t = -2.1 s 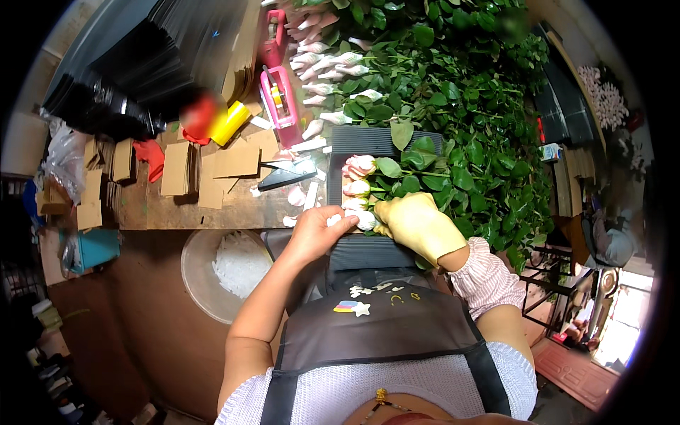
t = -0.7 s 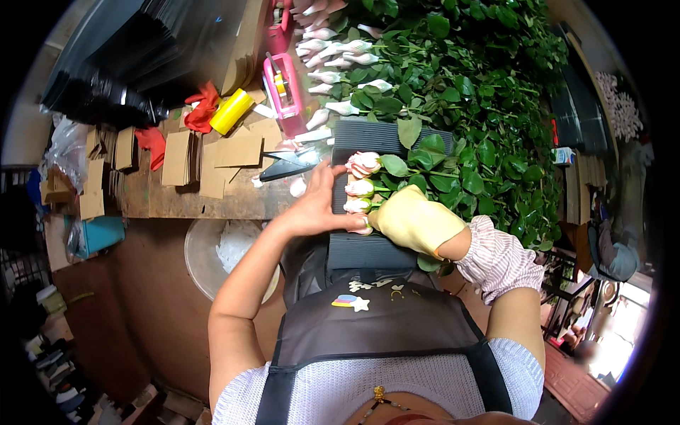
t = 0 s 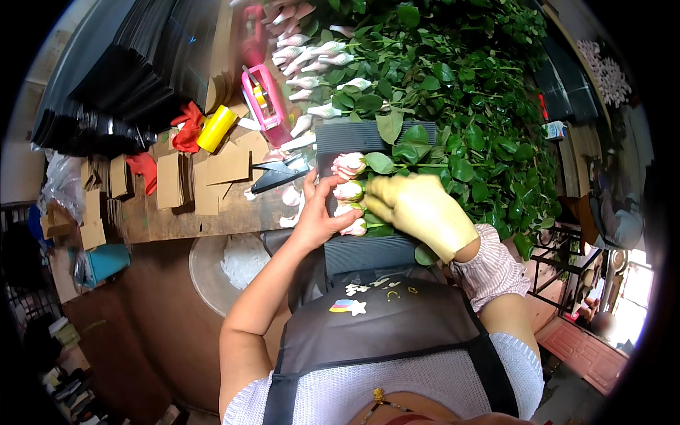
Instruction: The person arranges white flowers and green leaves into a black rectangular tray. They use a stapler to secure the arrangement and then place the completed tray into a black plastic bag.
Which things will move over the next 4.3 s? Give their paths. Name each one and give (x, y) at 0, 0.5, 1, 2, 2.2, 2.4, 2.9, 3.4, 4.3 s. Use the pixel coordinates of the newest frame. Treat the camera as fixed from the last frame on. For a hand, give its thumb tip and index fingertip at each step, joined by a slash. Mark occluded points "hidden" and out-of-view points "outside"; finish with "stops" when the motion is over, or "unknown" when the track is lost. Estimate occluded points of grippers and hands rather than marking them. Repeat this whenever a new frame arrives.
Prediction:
black corrugated wrapper: (372, 195) (372, 195) (372, 195) (372, 195) (372, 195) (372, 195) (372, 195) (380, 198) (361, 174)
bunch of pale pink roses: (393, 191) (394, 191) (395, 195) (462, 190) stops
brown cardboard piece: (228, 167) (228, 167) (228, 167) (228, 167) (228, 165) (221, 172) (360, 198) (359, 197) hidden
left hand: (359, 217)/(343, 179) (359, 202)/(347, 186) (355, 186)/(342, 170) (297, 179)/(290, 164) (237, 174)/(233, 159) (218, 163)/(219, 160) (328, 183)/(319, 167) (360, 231)/(351, 163) (346, 197)/(351, 185)
right hand: (375, 205)/(377, 196) (375, 190)/(377, 179) (367, 184)/(365, 172) (412, 190)/(404, 161) (403, 203)/(395, 178) (404, 211)/(399, 188) (373, 183)/(376, 193) (418, 258)/(429, 273) (360, 184)/(366, 181)

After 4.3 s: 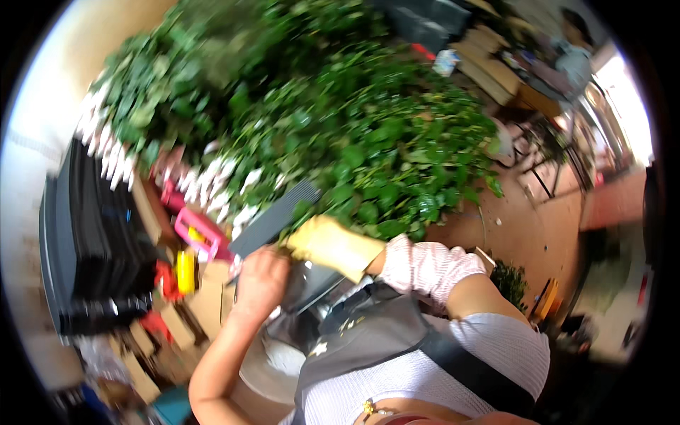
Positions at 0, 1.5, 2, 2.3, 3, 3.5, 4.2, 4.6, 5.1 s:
black corrugated wrapper: (292, 250) (301, 261) (299, 262) (299, 264) (296, 266) (292, 269) stops
dark grey stapler: (232, 293) (232, 293) (249, 277) (248, 298) (258, 306) (261, 326) (262, 313) (243, 290) (250, 283)
left hand: (290, 275)/(288, 263) (285, 284)/(293, 288) (260, 292)/(239, 271) (276, 309)/(258, 288) (284, 312)/(275, 298) (280, 312)/(272, 297) (278, 306)/(274, 304) (245, 277)/(243, 273) (245, 294)/(235, 279)
right hand: (298, 256)/(302, 250) (315, 264)/(293, 254) (323, 265)/(295, 254) (324, 264)/(297, 253) (320, 261)/(293, 253) (324, 252)/(295, 248) (322, 257)/(293, 252) (320, 261)/(292, 254) (314, 281)/(289, 266)

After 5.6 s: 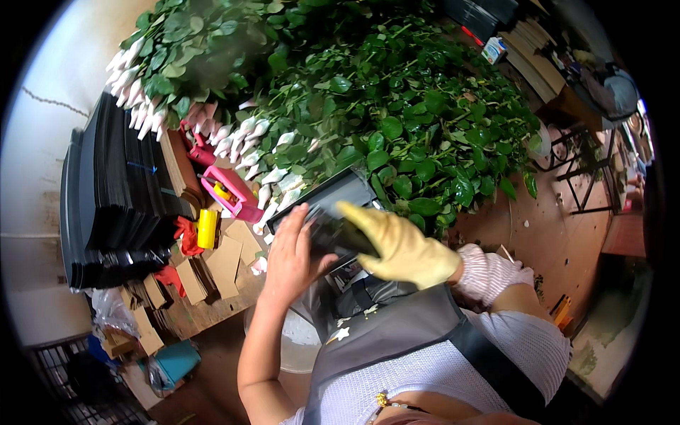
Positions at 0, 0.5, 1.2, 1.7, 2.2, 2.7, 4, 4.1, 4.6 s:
dark grey stapler: (338, 234) (383, 176) (391, 214) hidden hidden hidden (274, 262) stops
left hand: (341, 268)/(314, 217) (354, 251)/(341, 206) (355, 246)/(342, 200) (301, 261)/(273, 237) (261, 219)/(254, 208) (366, 195)/(369, 173) (235, 191)/(244, 203) (230, 190)/(238, 199) (259, 224)/(256, 228)
right hand: (364, 253)/(350, 200) (390, 203)/(388, 169) (408, 238)/(411, 210) (355, 288)/(356, 282) (423, 225)/(417, 198) (386, 225)/(372, 225) (363, 238)/(361, 255) (362, 239)/(360, 255) (368, 232)/(364, 251)

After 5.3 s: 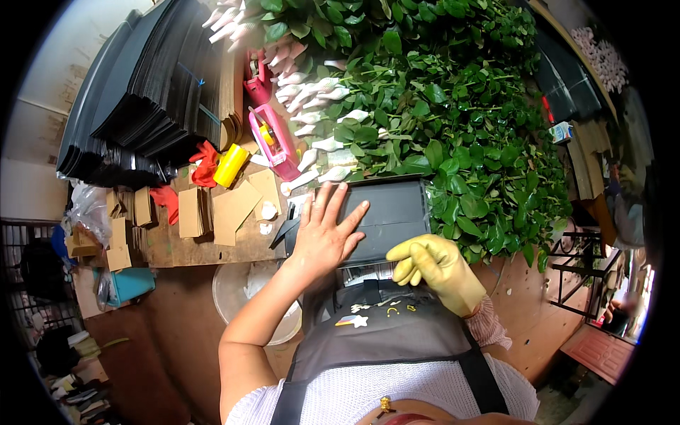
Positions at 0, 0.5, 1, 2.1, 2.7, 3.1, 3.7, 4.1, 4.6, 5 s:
black corrugated wrapper: (374, 221) (374, 221) (374, 221) (374, 221) (374, 221) (374, 221) (374, 221) (374, 221) (392, 207) (507, 323)
bunch of pale pink roses: (465, 210) (465, 210) (465, 210) (465, 210) (465, 210) (465, 210) (465, 210) (465, 210) (485, 213) (565, 258)
left hand: (360, 237)/(358, 202) (280, 156)/(277, 160) (277, 220)/(290, 216) (414, 167)/(412, 164) (415, 155)/(430, 144) (273, 212)/(272, 198) (303, 247)/(302, 241) (296, 224)/(293, 216) (316, 196)/(337, 193) (435, 339)/(494, 319)
right hand: (414, 246)/(396, 258) (356, 248)/(345, 241) (291, 227)/(286, 227) (467, 251)/(440, 261) (401, 257)/(399, 246) (422, 282)/(422, 277) (315, 270)/(322, 248) (310, 262)/(323, 247) (404, 328)/(405, 320) (495, 313)/(481, 302)

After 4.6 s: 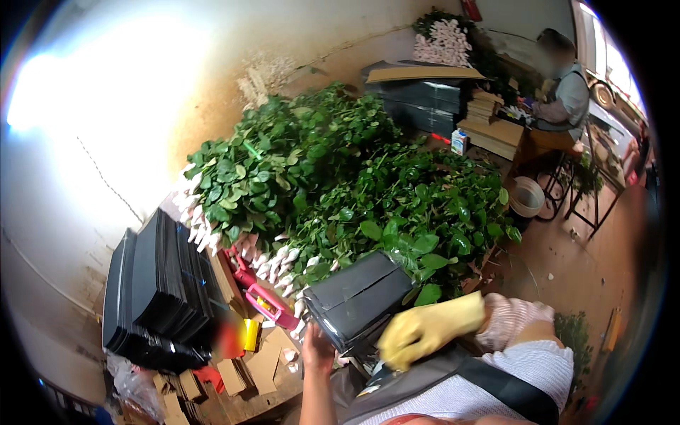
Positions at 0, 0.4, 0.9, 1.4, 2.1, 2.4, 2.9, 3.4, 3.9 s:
black corrugated wrapper: (358, 300) (487, 300) (501, 301) (497, 300) (477, 297) (508, 311) (539, 332) (556, 295) hidden
bunch of pale pink roses: (427, 255) (505, 215) (534, 253) (494, 306) (530, 291) (561, 308) (570, 337) (579, 294) hidden
left hand: (309, 321)/(324, 314) (405, 346)/(412, 301) (463, 325)/(470, 274) (473, 324)/(472, 286) (433, 314)/(436, 297) (413, 324)/(417, 313) (407, 339)/(408, 328) (407, 351)/(410, 340) (308, 347)/(309, 341)
right hand: (395, 360)/(400, 357) (485, 304)/(470, 308) (540, 302)/(525, 290) (511, 315)/(504, 304) (497, 325)/(495, 319) (539, 314)/(537, 318) (532, 343)/(533, 350) (449, 306)/(442, 298) (382, 344)/(365, 332)

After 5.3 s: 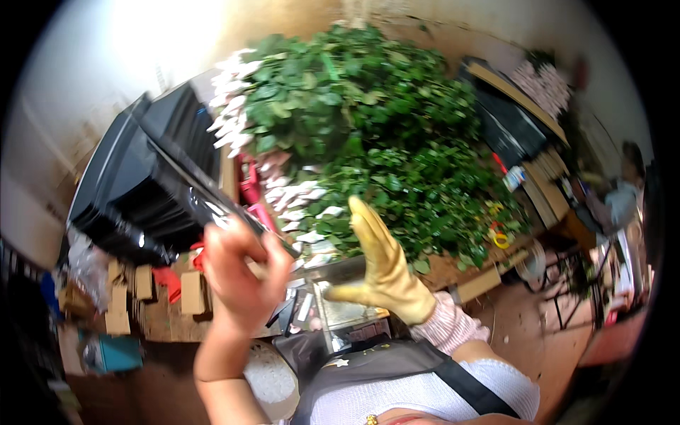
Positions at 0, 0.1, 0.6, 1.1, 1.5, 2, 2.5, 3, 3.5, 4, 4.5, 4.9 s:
black corrugated wrapper: (207, 191) (277, 208) (462, 118) (367, 305) (362, 305) (355, 303) (373, 280) (372, 285) (375, 291) (352, 299) stops
brown cardboard piece: hidden hidden (234, 291) (234, 291) (234, 291) (234, 291) (234, 291) (237, 295) (352, 299) (339, 307) (338, 301) (338, 301)
leafy rose with white sleeve: hidden hidden hidden hidden hidden hidden hidden hidden hidden hidden (394, 239) (379, 180)
left hand: (270, 234)/(250, 248) (354, 289)/(332, 300) (269, 238)/(275, 248) (334, 320)/(329, 350) (363, 313)/(362, 285) unknown
right hand: (336, 288)/(348, 215) (363, 257)/(365, 206) (541, 170)/(552, 151) (383, 263)/(382, 260) (354, 265)/(353, 260) (361, 269)/(359, 256) (292, 333)/(272, 314) (260, 295)/(253, 291) (359, 296)/(363, 300) (353, 301)/(361, 295) (416, 249)/(418, 237) (419, 164)/(414, 154)

